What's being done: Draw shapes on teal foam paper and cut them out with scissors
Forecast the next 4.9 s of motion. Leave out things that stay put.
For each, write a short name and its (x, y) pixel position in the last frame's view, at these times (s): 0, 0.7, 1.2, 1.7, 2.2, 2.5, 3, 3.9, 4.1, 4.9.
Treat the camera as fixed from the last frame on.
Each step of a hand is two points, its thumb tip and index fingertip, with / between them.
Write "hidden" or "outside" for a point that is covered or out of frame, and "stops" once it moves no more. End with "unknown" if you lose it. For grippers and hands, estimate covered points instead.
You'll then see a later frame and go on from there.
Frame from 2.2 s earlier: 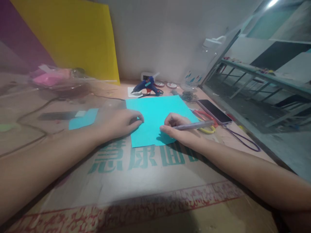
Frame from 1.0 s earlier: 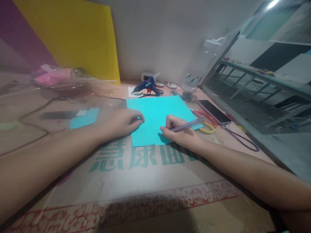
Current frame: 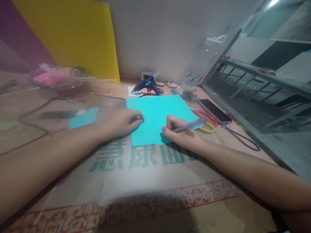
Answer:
large teal foam sheet: (160, 118) (160, 118) (160, 118) (160, 118) (160, 118) (160, 118) (160, 118) (160, 118) (160, 118) (169, 105)
purple mechanical pencil: (185, 127) (184, 126) (187, 126) (185, 127) (185, 126) (188, 123) (187, 125) (189, 121) (191, 119) (197, 140)
left hand: (141, 121)/(142, 122) (141, 121)/(142, 122) (141, 121)/(142, 122) (141, 121)/(142, 122) (141, 121)/(141, 122) (141, 121)/(142, 122) (141, 121)/(141, 122) (141, 122)/(141, 122) (136, 113)/(134, 112) (139, 106)/(136, 109)
right hand: (163, 129)/(172, 130) (162, 130)/(172, 131) (164, 128)/(174, 130) (161, 130)/(171, 132) (164, 130)/(173, 132) (167, 127)/(176, 129) (167, 129)/(175, 131) (165, 124)/(175, 127) (166, 120)/(174, 123) (171, 131)/(170, 135)

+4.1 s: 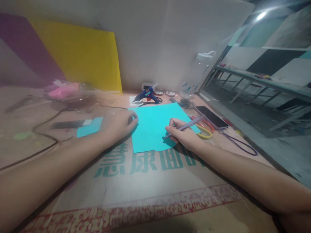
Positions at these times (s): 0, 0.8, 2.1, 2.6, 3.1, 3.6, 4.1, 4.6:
large teal foam sheet: (159, 126) (164, 113) (152, 112) (154, 123) stops
purple mechanical pencil: (187, 126) (192, 145) (188, 155) (188, 153) (185, 150) (186, 145) (179, 141) (181, 138)
left hand: (137, 121)/(135, 120) (139, 115)/(137, 118) (130, 117)/(121, 118) (102, 110)/(98, 107) (99, 110)/(98, 107) (156, 144)/(157, 142) (123, 118)/(122, 112) (129, 122)/(132, 119)
right hand: (164, 127)/(172, 130) (168, 137)/(168, 141) (165, 145)/(163, 146) (166, 144)/(157, 142) (164, 139)/(160, 143) (160, 140)/(159, 135) (163, 135)/(164, 134) (165, 133)/(166, 133)

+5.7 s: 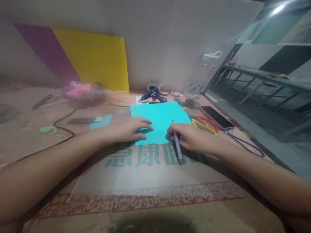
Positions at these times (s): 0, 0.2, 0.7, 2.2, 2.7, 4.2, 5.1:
purple mechanical pencil: (177, 142) (178, 144) (177, 144) (194, 133) (186, 131) (185, 130) (188, 128)
left hand: (145, 138)/(152, 131) (146, 138)/(152, 131) (146, 138)/(152, 130) (147, 121)/(147, 124) (147, 123)/(144, 126) (147, 123)/(145, 125) (146, 121)/(144, 123)
right hand: (171, 137)/(169, 138) (170, 140)/(166, 141) (168, 138)/(166, 141) (175, 120)/(172, 128) (164, 133)/(173, 134) (165, 132)/(173, 134) (169, 121)/(171, 125)

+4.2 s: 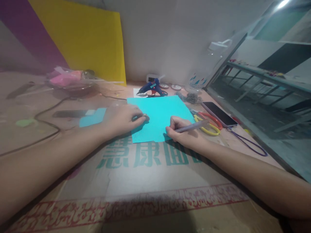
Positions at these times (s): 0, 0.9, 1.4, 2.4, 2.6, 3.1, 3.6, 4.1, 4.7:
purple mechanical pencil: (189, 127) (192, 125) (191, 128) (189, 128) (193, 134) (179, 144) (166, 145) (169, 144) (166, 144)
small eraser: (146, 116) (145, 115) (142, 112) (143, 112) (148, 116) (160, 128) (154, 135) hidden hidden
left hand: (146, 118)/(144, 121) (144, 116)/(142, 118) (142, 113)/(139, 117) (142, 112)/(141, 116) (147, 118)/(148, 119) (157, 131)/(154, 130) (144, 132)/(149, 126) stops
right hand: (166, 129)/(174, 131) (171, 117)/(172, 121) (170, 119)/(170, 121) (169, 120)/(169, 122) (171, 121)/(164, 118) (162, 131)/(164, 130) (162, 136)/(153, 138) (160, 135)/(154, 140) (159, 136)/(153, 138)

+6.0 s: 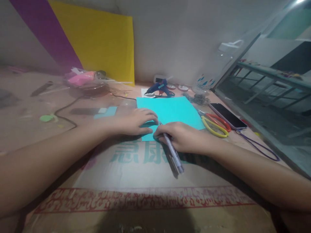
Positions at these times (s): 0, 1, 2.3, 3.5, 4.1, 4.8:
purple mechanical pencil: (171, 148) (172, 142) (181, 121) (187, 125) (184, 123) (185, 123)
left hand: (154, 131)/(157, 124) (152, 131)/(156, 125) (153, 133)/(158, 124) (146, 110)/(139, 113) (149, 122)/(145, 122) (149, 122)/(145, 122)
right hand: (161, 138)/(156, 140) (167, 133)/(160, 134) (169, 115)/(169, 115) (159, 126)/(169, 126) (160, 127)/(169, 128) (163, 127)/(171, 128)

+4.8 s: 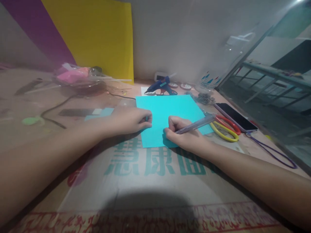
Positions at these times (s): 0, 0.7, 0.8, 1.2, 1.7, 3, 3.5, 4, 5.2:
purple mechanical pencil: (192, 126) (191, 131) (191, 131) (189, 130) (187, 131) (188, 128) (189, 128) (191, 127) (192, 120)
right hand: (166, 131)/(175, 133) (158, 133)/(166, 131) (160, 132)/(169, 133) (161, 133)/(172, 135) (159, 135)/(169, 136) (162, 135)/(173, 136) (164, 133)/(174, 135) (165, 131)/(175, 133) (168, 121)/(177, 124)

